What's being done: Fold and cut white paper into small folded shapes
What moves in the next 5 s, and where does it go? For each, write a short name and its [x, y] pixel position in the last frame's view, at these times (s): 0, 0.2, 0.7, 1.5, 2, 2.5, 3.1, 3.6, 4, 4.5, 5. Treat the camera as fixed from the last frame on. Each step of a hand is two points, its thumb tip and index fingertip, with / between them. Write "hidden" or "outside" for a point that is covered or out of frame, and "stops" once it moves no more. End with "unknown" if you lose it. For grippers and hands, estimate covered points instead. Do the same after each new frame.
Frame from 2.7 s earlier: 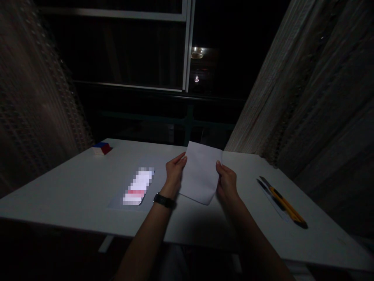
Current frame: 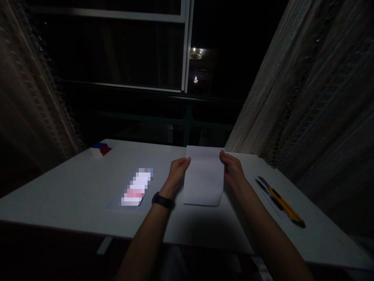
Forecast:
folded white paper sheet: [204, 176] [203, 176] [204, 178] [202, 176] [205, 167] [201, 164] [199, 164] stops
right hand: [219, 153]/[218, 155] [219, 152]/[220, 153] [222, 153]/[226, 151] [220, 158]/[221, 160] [216, 169]/[217, 173] [214, 173]/[214, 180] [214, 175]/[216, 183] [213, 175]/[214, 184] [211, 177]/[217, 188] [212, 180]/[217, 192] [212, 180]/[216, 195]

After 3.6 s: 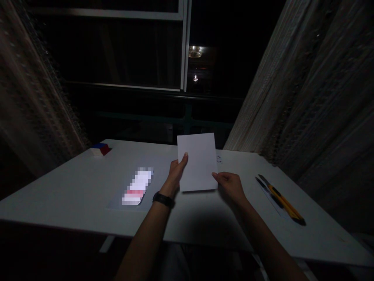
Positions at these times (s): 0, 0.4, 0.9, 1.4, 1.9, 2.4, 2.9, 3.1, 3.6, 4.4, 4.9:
folded white paper sheet: [198, 162] [197, 162] [198, 164] [197, 164] [197, 164] [203, 172] [204, 180] [206, 198] [212, 215] [209, 218] [210, 215]
left hand: [188, 155]/[192, 160] [190, 156]/[192, 161] [190, 157]/[192, 163] [190, 157]/[191, 162] [189, 157]/[191, 161] [197, 162]/[198, 166] [197, 164]/[197, 164] [192, 161]/[199, 167] [204, 187]/[202, 187] stops
right hand: [213, 174]/[214, 182] [211, 176]/[217, 187] [212, 178]/[217, 191] [212, 179]/[216, 193] [214, 182]/[218, 197] [220, 168]/[219, 172] [217, 175]/[224, 180] [214, 187]/[222, 189] [212, 194]/[215, 196] [237, 199]/[235, 203] [221, 190]/[218, 186]

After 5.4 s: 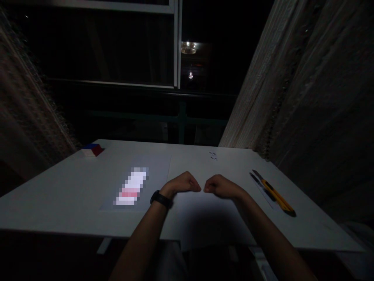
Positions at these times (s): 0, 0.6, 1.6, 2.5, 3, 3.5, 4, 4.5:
folded white paper sheet: [209, 219] [210, 218] [208, 212] [205, 212] [205, 211] [209, 214] [209, 211] [221, 187]
left hand: [200, 192]/[200, 192] [201, 191]/[201, 193] [202, 183]/[200, 184] [199, 189]/[199, 189] [199, 187]/[199, 187] [200, 189]/[200, 191] [198, 187]/[197, 190] [188, 159]/[193, 170]
right hand: [206, 191]/[205, 194] [212, 189]/[214, 194] [209, 185]/[210, 189] [221, 189]/[221, 192] [216, 186]/[212, 182] [208, 188]/[210, 192] [220, 186]/[224, 191] [231, 170]/[233, 174]

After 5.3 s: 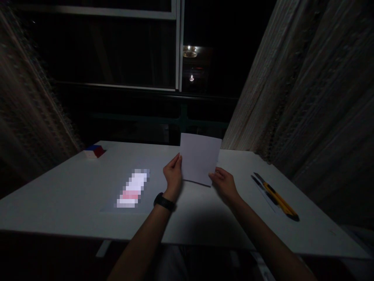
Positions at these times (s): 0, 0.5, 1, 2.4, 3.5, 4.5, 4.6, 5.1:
folded white paper sheet: [199, 158] [201, 163] [198, 162] [208, 165] [206, 167] [208, 179] [208, 181] [211, 186]
left hand: [182, 158]/[180, 153] [192, 162]/[185, 152] [208, 177]/[203, 165] [196, 169]/[196, 162] [196, 165]/[196, 163] [195, 164]/[196, 171] [194, 163]/[194, 171] [193, 168]/[188, 165]
right hand: [210, 175]/[209, 170] [207, 177]/[203, 174] [192, 195]/[197, 169] [216, 170]/[214, 166] [215, 171]/[211, 169] [219, 175]/[214, 172] [219, 177]/[214, 174] [219, 181]/[217, 172]

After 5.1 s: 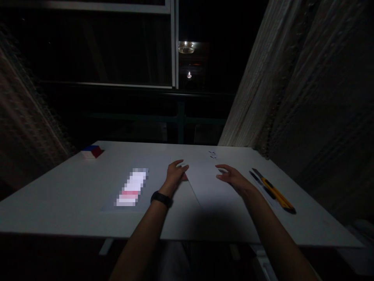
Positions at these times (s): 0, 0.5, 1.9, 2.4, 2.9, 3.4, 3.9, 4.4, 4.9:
folded white paper sheet: [209, 183] [202, 193] [210, 202] [207, 202] stops
left hand: [191, 165]/[186, 163] [195, 181]/[192, 172] [205, 199]/[209, 186] [207, 200]/[206, 196] [206, 211]/[204, 212] [193, 210]/[191, 213] [182, 206]/[179, 208] [207, 199]/[208, 187] [208, 193]/[212, 183]
right hand: [217, 178]/[215, 169] [205, 180]/[200, 175] [240, 209]/[238, 211] [215, 201]/[216, 205] [215, 202]/[215, 206] [215, 202]/[216, 206] [215, 202]/[216, 207] [218, 200]/[220, 202] [214, 206]/[216, 209]

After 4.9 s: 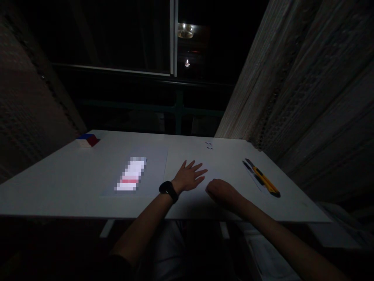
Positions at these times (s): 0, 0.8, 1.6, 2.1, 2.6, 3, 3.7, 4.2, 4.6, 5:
folded white paper sheet: [200, 186] [201, 187] [206, 191] [206, 191] [206, 191] [206, 191] [206, 189] stops
yellow utility knife: [264, 180] [264, 180] [263, 177] [263, 176] [256, 158] [236, 164] [231, 166] [230, 173] [233, 184] [229, 182]
left hand: [204, 179]/[207, 171] [204, 179]/[207, 171] [212, 195]/[214, 183] [206, 196]/[208, 178] [211, 180]/[203, 166] [210, 180]/[205, 167] [207, 178]/[205, 162] [203, 176]/[207, 176] [201, 169]/[206, 168] [204, 168]/[209, 158]
right hand: [209, 190]/[210, 193] [194, 208]/[194, 211] [258, 171]/[264, 176] [257, 171]/[264, 179] [249, 156]/[249, 163] [230, 159]/[231, 162] [222, 160]/[223, 165] [228, 178]/[232, 173] [231, 187]/[230, 182] [229, 186]/[227, 181]

